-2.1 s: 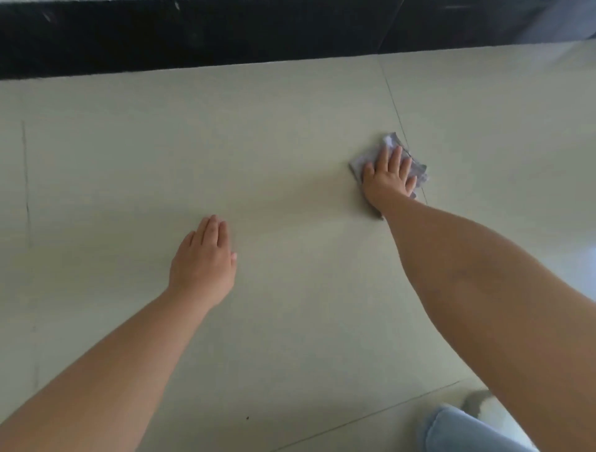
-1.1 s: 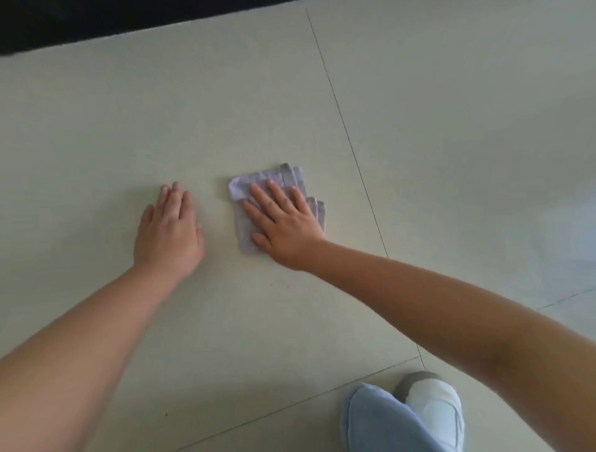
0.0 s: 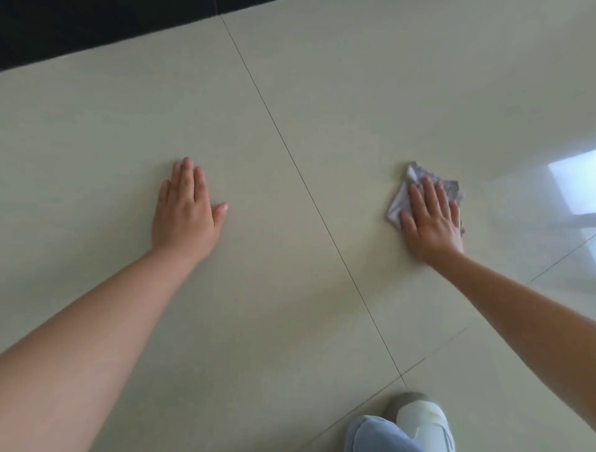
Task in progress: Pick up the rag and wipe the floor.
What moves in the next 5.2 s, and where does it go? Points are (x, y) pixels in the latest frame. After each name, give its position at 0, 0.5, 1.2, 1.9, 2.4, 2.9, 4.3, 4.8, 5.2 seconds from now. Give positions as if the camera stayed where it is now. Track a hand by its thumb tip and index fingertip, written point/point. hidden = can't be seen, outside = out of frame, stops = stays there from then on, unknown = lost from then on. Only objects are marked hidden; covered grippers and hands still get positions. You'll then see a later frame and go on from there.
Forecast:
light purple-gray rag: (426, 201) (315, 182) (342, 231) (370, 254) (439, 162) (479, 132) (434, 207) (438, 214) (540, 122)
left hand: (218, 201)/(190, 165) (228, 222)/(199, 204) (220, 200)/(192, 160) (285, 209)/(264, 170) (323, 200)/(298, 164) (327, 207)/(293, 198) (328, 193)/(306, 153) (342, 188)/(318, 154) (421, 149)/(397, 117)
right hand: (399, 206)/(408, 181) (289, 197)/(294, 185) (316, 244)/(317, 224) (354, 260)/(348, 257) (415, 161)/(428, 137) (461, 124)/(475, 106) (439, 238)/(421, 208) (447, 220)/(431, 221) (524, 132)/(521, 115)

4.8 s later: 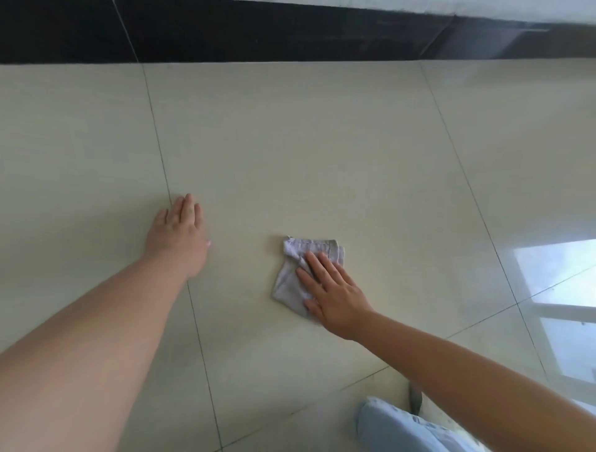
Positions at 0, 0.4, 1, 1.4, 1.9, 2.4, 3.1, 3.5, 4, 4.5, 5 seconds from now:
light purple-gray rag: (307, 275) (425, 207) (483, 270) (396, 213) (439, 198) (453, 169) (419, 119) (390, 187) (429, 215) (431, 218) (430, 226)
left hand: (207, 232)/(194, 196) (301, 210)/(285, 178) (334, 197)/(314, 171) (335, 198)/(308, 182) (335, 199)/(309, 180) (332, 199)/(313, 176) (333, 194)/(313, 179) (333, 199)/(313, 179) (349, 221)/(334, 189) (371, 229)/(353, 185) (371, 230)/(355, 186)
right hand: (307, 283)/(307, 281) (407, 213)/(413, 198) (463, 272)/(454, 261) (380, 217)/(377, 207) (418, 194)/(429, 179) (434, 167)/(444, 154) (401, 113)/(410, 101) (376, 193)/(368, 190) (423, 227)/(398, 212) (416, 227)/(403, 210) (448, 249)/(432, 221)

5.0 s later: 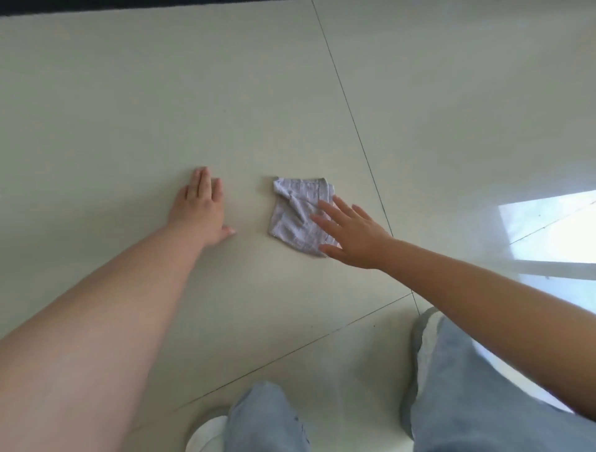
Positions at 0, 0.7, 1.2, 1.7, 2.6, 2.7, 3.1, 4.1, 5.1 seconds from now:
light purple-gray rag: (304, 215) (434, 169) (461, 194) (386, 170) (398, 168) (399, 168) (405, 166) (443, 118) (482, 151)
left hand: (235, 224)/(215, 171) (301, 186)/(292, 149) (309, 143)/(277, 123) (299, 148)/(274, 132) (298, 152)/(272, 140) (300, 150)/(271, 139) (340, 160)/(326, 126) (375, 154)/(348, 140) (383, 132)/(354, 129)
right hand: (318, 243)/(309, 209) (412, 176)/(417, 159) (444, 201)/(441, 191) (378, 187)/(365, 177) (385, 181)/(380, 179) (388, 178)/(381, 179) (388, 185)/(379, 166) (428, 127)/(428, 113) (470, 158)/(457, 154)

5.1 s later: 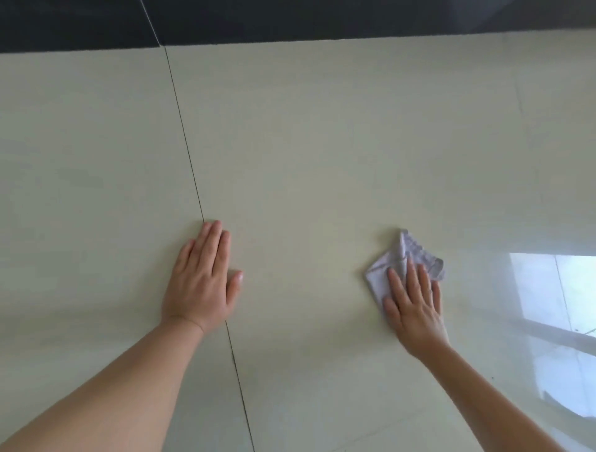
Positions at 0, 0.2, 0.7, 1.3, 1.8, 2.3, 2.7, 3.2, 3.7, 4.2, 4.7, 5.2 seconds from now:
light purple-gray rag: (404, 275) (412, 151) (306, 248) (338, 313) (423, 333) (410, 205) (537, 203) (415, 166) (480, 172) (506, 332) (539, 373) (519, 327)
left hand: (238, 254)/(216, 232) (239, 255)/(217, 232) (233, 258)/(217, 231) (234, 272)/(216, 241) (252, 250)/(246, 209) (339, 233)/(323, 200) (349, 192)/(318, 172) (343, 192)/(316, 172) (358, 189)/(323, 159) (390, 246)/(384, 209) (456, 281)/(453, 222) (436, 256)/(428, 216)
right hand: (382, 287)/(380, 263) (389, 152)/(402, 130) (293, 268)/(289, 251) (331, 354)/(322, 314) (412, 353)/(411, 328) (400, 216)/(382, 200) (515, 197)/(527, 181) (405, 181)/(389, 170) (455, 180)/(459, 158) (501, 349)/(487, 316) (566, 396)/(551, 367) (493, 333)/(500, 304)

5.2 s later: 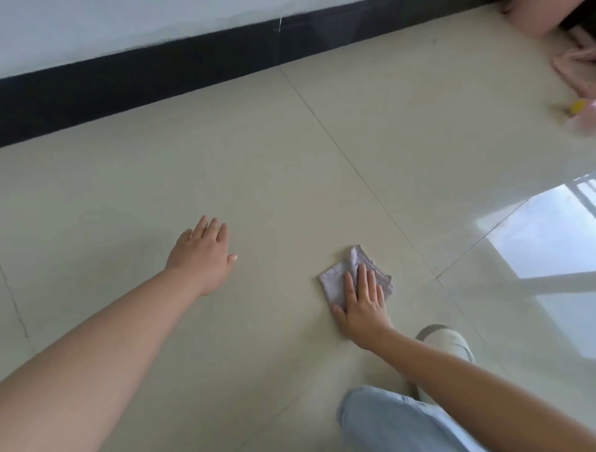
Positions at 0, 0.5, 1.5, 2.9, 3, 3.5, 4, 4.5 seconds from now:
light purple-gray rag: (356, 283) (331, 166) (341, 97) (408, 243) (507, 192) hidden hidden hidden
left hand: (233, 247)/(222, 216) (242, 190)/(220, 181) (239, 189)/(217, 189) (290, 231)/(269, 240) (309, 220)/(290, 247) unknown
right hand: (322, 297)/(347, 270) (310, 176)/(322, 158) (321, 102)/(335, 89) (410, 226)/(404, 225) (475, 169)/(491, 175) unknown

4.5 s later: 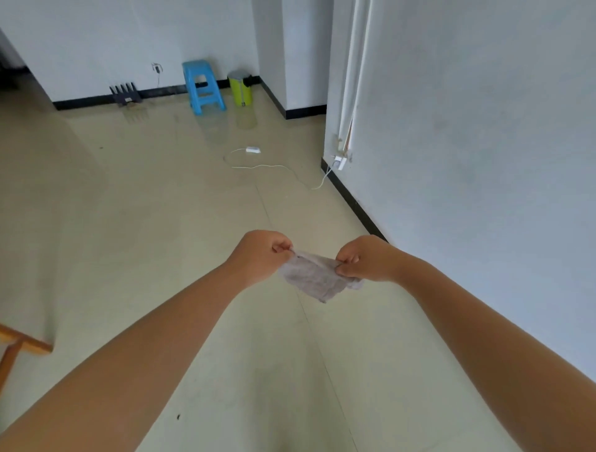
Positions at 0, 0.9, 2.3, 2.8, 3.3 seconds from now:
light purple-gray rag: (318, 276) (239, 82) (172, 21) (177, 26) (190, 42)
left hand: (286, 249)/(289, 252) (223, 67)/(224, 73) (164, 27)/(161, 21) (170, 20)/(169, 26) (185, 43)/(185, 45)
right hand: (337, 265)/(339, 269) (245, 70)/(249, 73) (176, 16)/(179, 19) (181, 24)/(183, 27) (195, 42)/(196, 44)

